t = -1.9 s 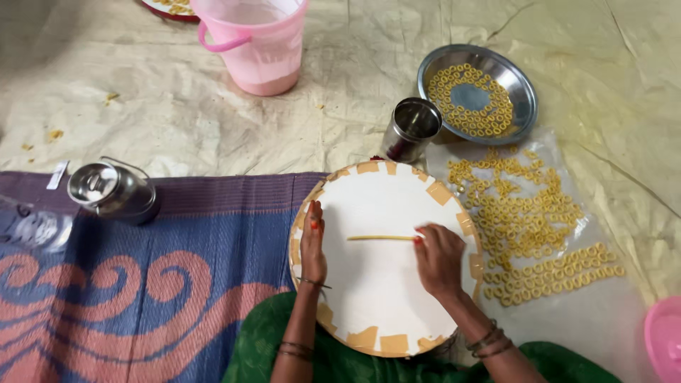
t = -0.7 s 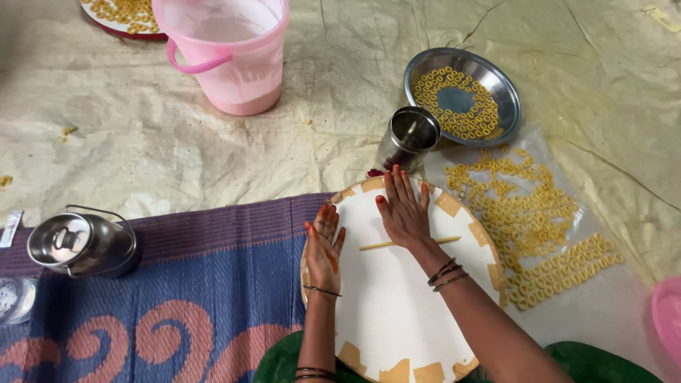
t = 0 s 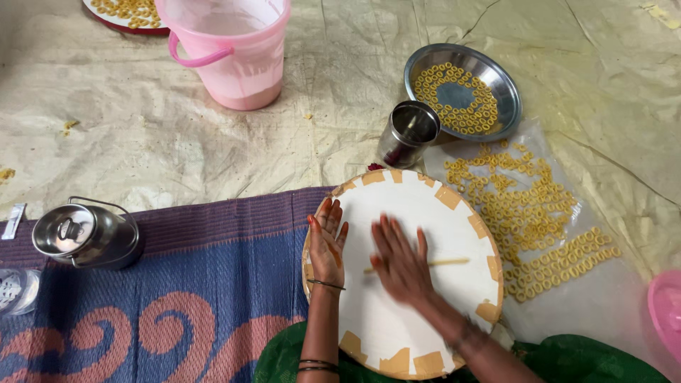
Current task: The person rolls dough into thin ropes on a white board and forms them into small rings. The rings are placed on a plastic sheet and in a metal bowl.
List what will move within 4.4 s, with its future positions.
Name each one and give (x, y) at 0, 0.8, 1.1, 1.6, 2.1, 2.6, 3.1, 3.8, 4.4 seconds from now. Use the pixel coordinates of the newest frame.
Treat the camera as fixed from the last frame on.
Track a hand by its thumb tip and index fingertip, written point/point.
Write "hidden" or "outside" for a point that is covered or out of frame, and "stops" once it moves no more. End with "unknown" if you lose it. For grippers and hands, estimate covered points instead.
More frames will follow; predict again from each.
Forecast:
thin yellow dough rope: (417, 265) (422, 280) (412, 233) (421, 294) (409, 237) (420, 293) (407, 239) (413, 261) (418, 282)
left hand: (309, 215)/(328, 198) (308, 217)/(327, 199) (303, 217)/(322, 199) (302, 216)/(322, 199) (294, 218)/(316, 199) (295, 218)/(316, 199) (296, 216)/(319, 199) (306, 216)/(324, 199) (304, 217)/(325, 202)
right hand: (373, 255)/(378, 222) (369, 289)/(380, 250) (359, 194)/(370, 168) (361, 321)/(367, 278) (349, 198)/(360, 171) (352, 324)/(359, 282) (370, 199)/(376, 171) (391, 251)/(389, 216) (406, 289)/(414, 249)

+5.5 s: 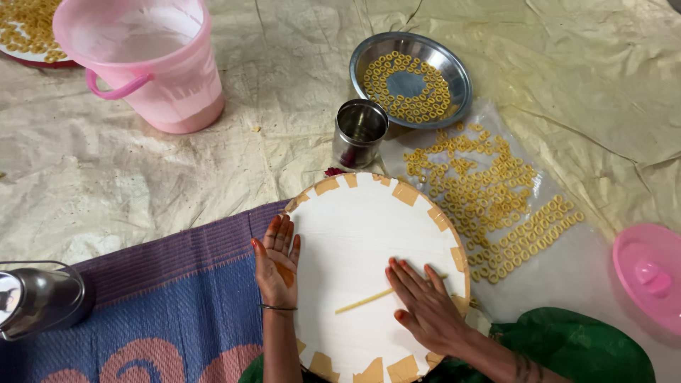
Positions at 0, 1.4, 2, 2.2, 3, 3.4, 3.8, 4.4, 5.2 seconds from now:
thin yellow dough rope: (392, 292) (383, 232) (390, 268) (385, 240) (390, 266) (380, 245) (393, 273) (381, 259) (373, 244)
right hand: (393, 310)/(390, 267) (383, 195)/(383, 166) (401, 269)/(393, 231) (386, 212)/(384, 183) (346, 273)/(345, 234) (326, 233)/(325, 199) (335, 295)/(335, 253) (316, 272)/(313, 230) (300, 224)/(307, 189)

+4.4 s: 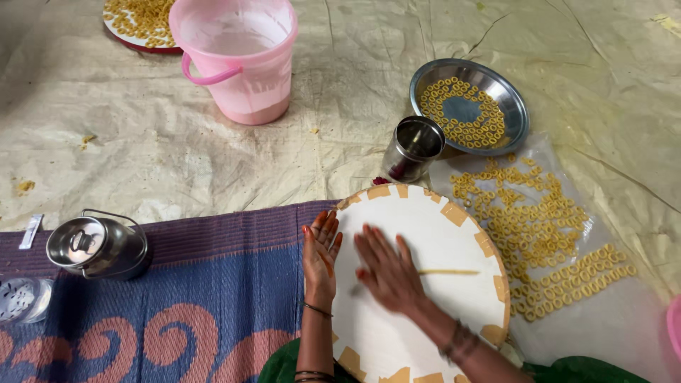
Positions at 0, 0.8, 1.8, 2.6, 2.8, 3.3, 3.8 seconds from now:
thin yellow dough rope: (419, 272) (413, 257) (409, 253) (410, 261) (406, 246) (425, 303) (411, 246)
right hand: (356, 273)/(358, 233) (347, 225)/(357, 195) (370, 214)/(373, 184) (383, 239)/(384, 207) (390, 209)/(392, 183) (431, 322)/(431, 279) (409, 210)/(414, 182)

